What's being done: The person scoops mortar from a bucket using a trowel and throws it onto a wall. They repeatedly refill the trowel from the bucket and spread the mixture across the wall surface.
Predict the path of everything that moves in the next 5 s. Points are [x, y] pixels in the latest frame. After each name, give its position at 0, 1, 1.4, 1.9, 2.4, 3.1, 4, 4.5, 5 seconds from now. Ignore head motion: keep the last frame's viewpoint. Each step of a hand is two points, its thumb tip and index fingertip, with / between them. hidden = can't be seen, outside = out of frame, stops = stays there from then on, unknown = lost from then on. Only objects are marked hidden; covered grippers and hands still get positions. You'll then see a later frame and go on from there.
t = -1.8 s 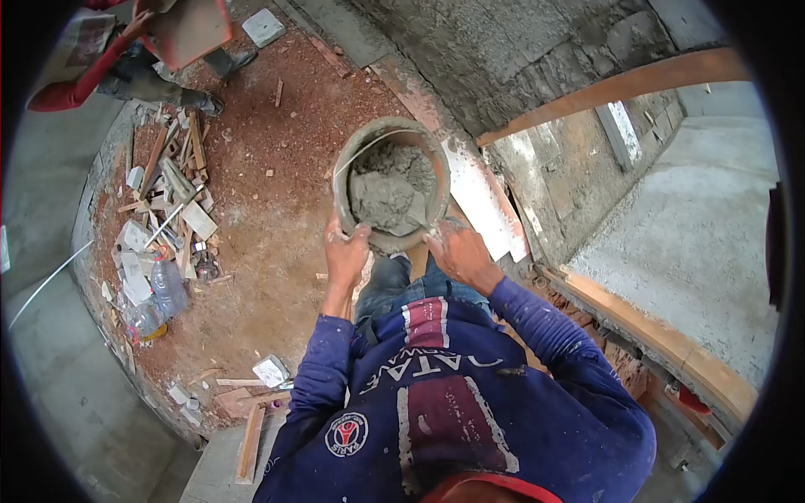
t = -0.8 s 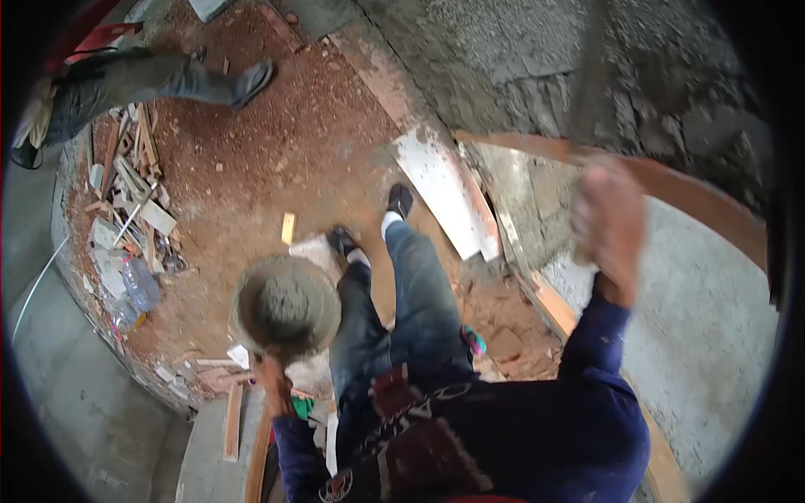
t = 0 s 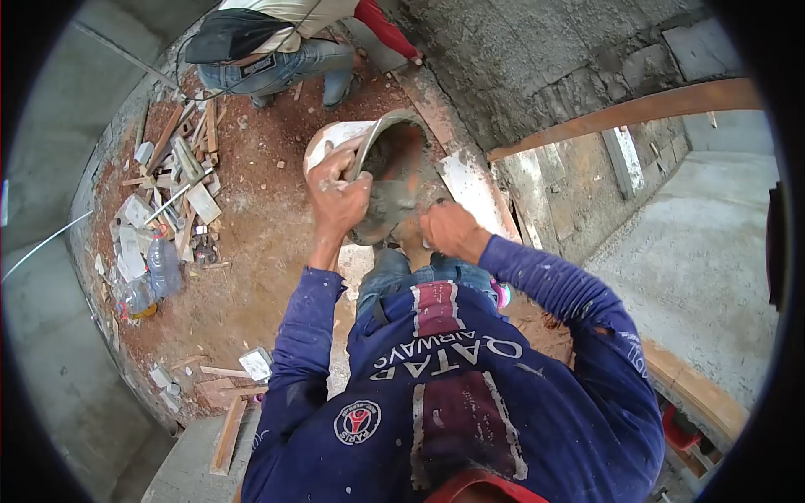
mortar-coated bucket: [374, 170] [348, 241] [391, 200] [413, 151] [382, 173] [336, 236] [385, 138] [345, 155] [326, 220]
metal masonry trowel: [400, 204] [495, 101] [510, 80] [430, 191] [397, 181] [524, 88] [388, 179] [357, 155] [465, 62]
left hand: [360, 176]/[350, 169] [319, 267]/[309, 252] [362, 218]/[350, 200] [408, 148]/[399, 142] [345, 189]/[334, 158] [308, 262]/[294, 258] [366, 138]/[351, 136] [311, 181]/[295, 157] [301, 240]/[281, 235]
right hand: [429, 225]/[434, 223] [502, 127]/[498, 126] [558, 120]/[560, 115] [457, 219]/[463, 216] [427, 212]/[440, 209] [515, 81]/[511, 87] [409, 209]/[419, 210] [394, 183]/[404, 180] [469, 77]/[464, 75]

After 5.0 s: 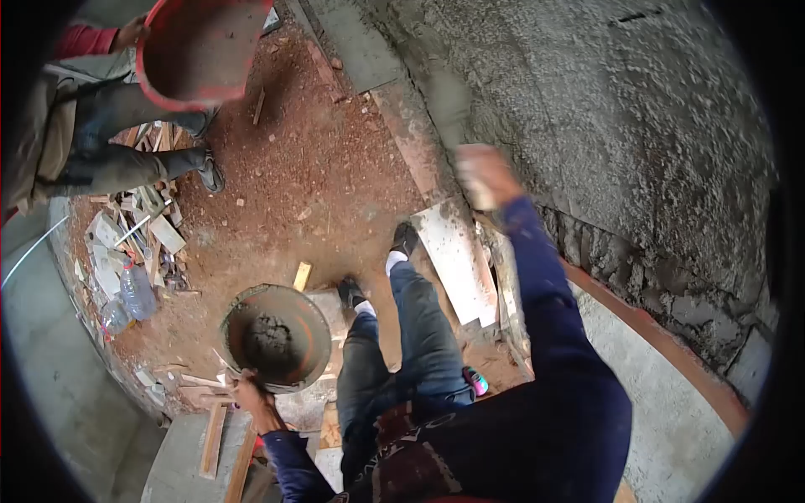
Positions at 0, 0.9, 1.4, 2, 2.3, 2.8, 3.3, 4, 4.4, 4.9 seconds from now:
mortar-coated bucket: [275, 338] [134, 334] [169, 198] [208, 266] [213, 211] [48, 152] hidden hidden hidden hidden
metal masonry trowel: [463, 148] [271, 225] [190, 224] [456, 68] [380, 32] [41, 113] hidden hidden hidden [75, 177]
left hand: [252, 369]/[233, 357] [121, 327]/[94, 316] [138, 233]/[124, 205] [179, 293]/[170, 281] [183, 239]/[173, 214] [40, 192]/[33, 136] unknown
right hand: [462, 178]/[456, 169] [293, 284]/[320, 272] [224, 285]/[245, 272] [453, 97]/[452, 98] [432, 152]/[438, 159] [60, 191]/[67, 174] unknown

